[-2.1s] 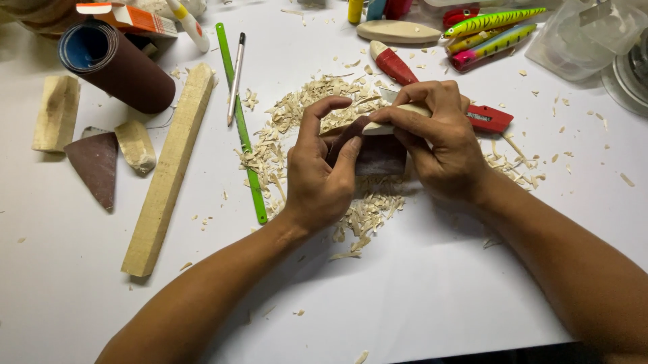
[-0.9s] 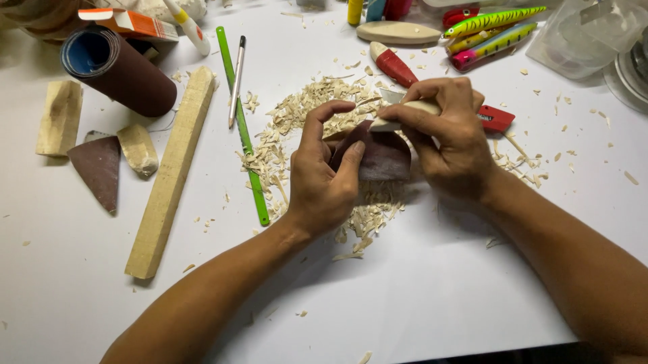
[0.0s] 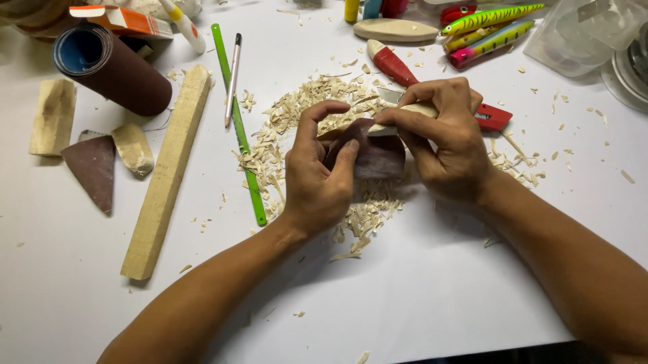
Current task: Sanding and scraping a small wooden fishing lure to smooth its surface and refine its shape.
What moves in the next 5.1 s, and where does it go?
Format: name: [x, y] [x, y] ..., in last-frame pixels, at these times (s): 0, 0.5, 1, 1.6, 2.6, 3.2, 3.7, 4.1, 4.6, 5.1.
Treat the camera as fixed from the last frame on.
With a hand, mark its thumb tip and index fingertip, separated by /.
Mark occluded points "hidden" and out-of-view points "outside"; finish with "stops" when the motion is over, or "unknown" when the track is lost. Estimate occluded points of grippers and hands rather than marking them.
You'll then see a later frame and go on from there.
left hand: [357, 142]/[349, 109] [359, 145]/[350, 111] [353, 143]/[343, 112] [354, 145]/[345, 115] [359, 150]/[357, 116] [362, 149]/[363, 116] [360, 148]/[361, 118] [363, 150]/[362, 118] [359, 143]/[356, 118] [361, 143]/[357, 115]
right hand: [398, 123]/[380, 116] [401, 123]/[381, 119] [400, 122]/[380, 116] [382, 137]/[366, 124] [391, 130]/[375, 126] [390, 128]/[371, 126] [402, 121]/[383, 116] [392, 133]/[376, 129] [403, 125]/[388, 120] [390, 137]/[373, 136]

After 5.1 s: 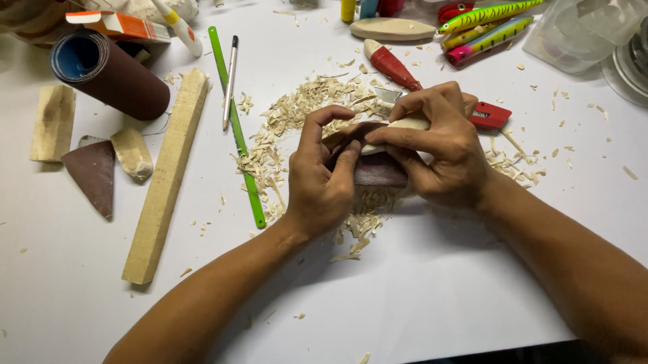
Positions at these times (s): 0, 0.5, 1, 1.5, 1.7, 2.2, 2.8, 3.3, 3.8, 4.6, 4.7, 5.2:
carved wooden lure body: [403, 126] [421, 109] [417, 110] [400, 128] [412, 119] [407, 118] [401, 122] [397, 127] [407, 113] [399, 124] [394, 132] [408, 114]
folded brown sandpaper piece: [373, 164] [371, 154] [369, 153] [369, 162] [370, 156] [367, 150] [369, 153] [367, 153] [367, 148] [366, 152] [367, 156] [365, 148]
left hand: [358, 144]/[353, 117] [353, 143]/[348, 113] [351, 142]/[347, 113] [353, 143]/[349, 117] [351, 141]/[349, 116] [348, 138]/[344, 115] [350, 140]/[346, 116] [348, 139]/[348, 118] stops
right hand: [386, 138]/[369, 137] [401, 120]/[388, 116] [397, 120]/[385, 115] [381, 137]/[367, 135] [394, 130]/[383, 123] [399, 122]/[417, 118] [394, 127]/[412, 126] [392, 130]/[411, 130] [403, 114]/[420, 115] [396, 127]/[414, 128] [386, 136]/[405, 136] [403, 115]/[420, 116]

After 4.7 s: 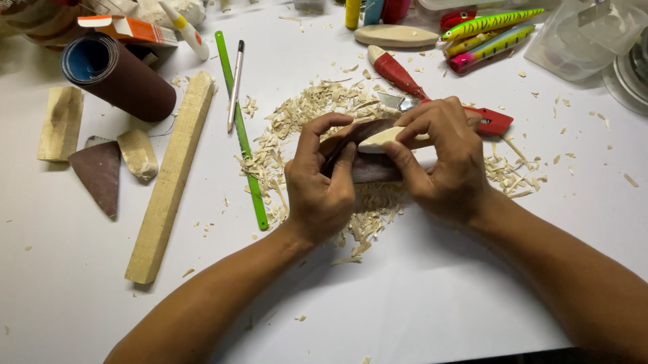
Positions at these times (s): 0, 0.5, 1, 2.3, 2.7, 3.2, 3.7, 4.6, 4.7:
carved wooden lure body: [396, 136] [410, 120] [413, 116] [406, 125] [397, 138] [402, 130] [412, 122] [410, 126] [396, 143]
left hand: [351, 145]/[350, 122] [348, 144]/[349, 120] [351, 146]/[348, 121] [349, 148]/[344, 130] [352, 152]/[345, 135] [349, 146]/[341, 127] [348, 144]/[340, 128] [351, 150]/[341, 131] [354, 154]/[345, 135]
right hand: [389, 141]/[407, 141] [405, 121]/[422, 122] [406, 119]/[425, 120] [402, 127]/[415, 125] [391, 141]/[407, 139] [396, 128]/[411, 128] [405, 117]/[421, 119] [401, 124]/[418, 129] [388, 139]/[403, 143]

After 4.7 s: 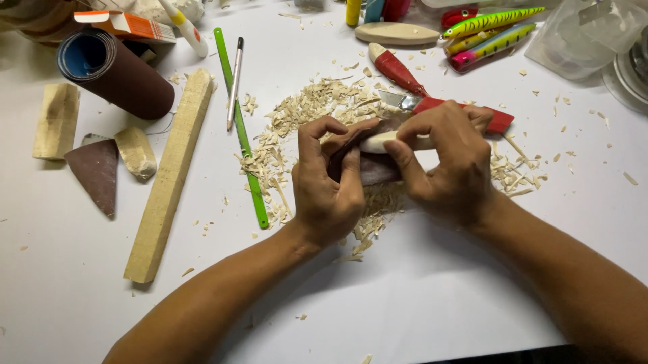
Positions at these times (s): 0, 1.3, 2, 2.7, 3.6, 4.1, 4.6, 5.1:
carved wooden lure body: [398, 141] [413, 122] [401, 133] [408, 128] [415, 117] [409, 140] [406, 147] [400, 145]
left hand: [356, 152]/[347, 132] [354, 144]/[339, 124] [353, 145]/[341, 125] [354, 146]/[342, 127] [352, 143]/[339, 125] [358, 147]/[370, 127] [393, 156]/[383, 136] [372, 135]/[375, 135]
right hand: [390, 136]/[405, 140] [405, 117]/[421, 124] [395, 132]/[408, 134] [400, 122]/[415, 128] [407, 109]/[424, 120] [415, 108]/[418, 137] [406, 113]/[421, 149] [404, 115]/[407, 142]

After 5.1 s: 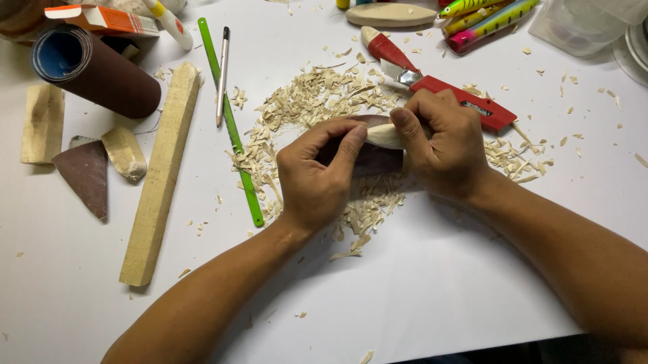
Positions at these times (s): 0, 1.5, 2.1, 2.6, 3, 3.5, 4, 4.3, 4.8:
carved wooden lure body: [395, 135] [391, 123] [394, 121] [397, 124] [399, 140] [409, 133] [408, 133] [402, 140] [393, 150]
folded brown sandpaper piece: [371, 153] [359, 147] [358, 147] [365, 149] [375, 162] [378, 164] [377, 163] [380, 167] [379, 176]
left hand: [364, 127]/[367, 126] [342, 129]/[343, 102] [343, 130]/[344, 104] [352, 135]/[353, 107] [363, 144]/[368, 117] [364, 141]/[370, 117] [359, 140]/[364, 128] [363, 143]/[370, 124] [369, 149]/[376, 120]
right hand: [397, 103]/[402, 132] [418, 135]/[400, 131] [379, 131]/[396, 113] [401, 108]/[399, 116] [407, 108]/[415, 129] [432, 88]/[443, 67] [433, 90]/[438, 69] [423, 97]/[425, 79] [410, 111]/[414, 91]

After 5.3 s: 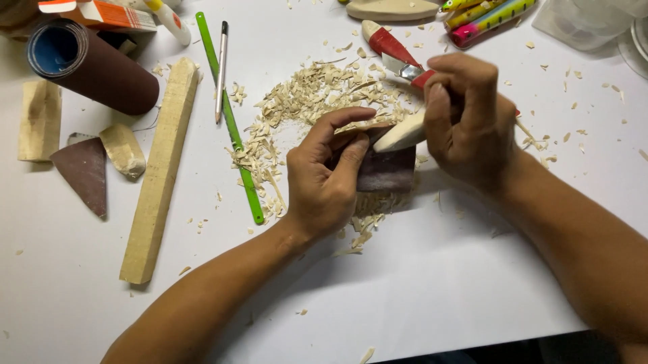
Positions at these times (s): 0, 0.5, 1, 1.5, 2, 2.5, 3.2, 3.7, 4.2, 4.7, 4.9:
carved wooden lure body: [410, 130] [413, 130] [392, 155] [404, 136] [401, 134] [392, 153] [409, 130] [391, 156] [406, 137] [409, 128] [392, 151]
folded brown sandpaper piece: [381, 164] [388, 164] [384, 180] [381, 168] [377, 165] [381, 179] [385, 169] [382, 182] [383, 173] [383, 166] [382, 180]
left hand: [362, 138]/[373, 115] [370, 142]/[377, 116] [372, 147]/[382, 122] [366, 144]/[374, 118] [366, 142]/[371, 116] [369, 146]/[379, 121] [368, 146]/[371, 120] [373, 147]/[379, 122] [368, 143]/[371, 118] [369, 141]/[375, 117] [372, 147]/[379, 125]
right hand: [437, 87]/[438, 70] [442, 87]/[438, 80] [405, 119]/[407, 105] [431, 93]/[427, 77] [429, 93]/[422, 79] [414, 116]/[406, 99] [442, 86]/[435, 63] [414, 116]/[406, 95] [435, 93]/[429, 67] [442, 85]/[435, 60] [418, 112]/[409, 89]

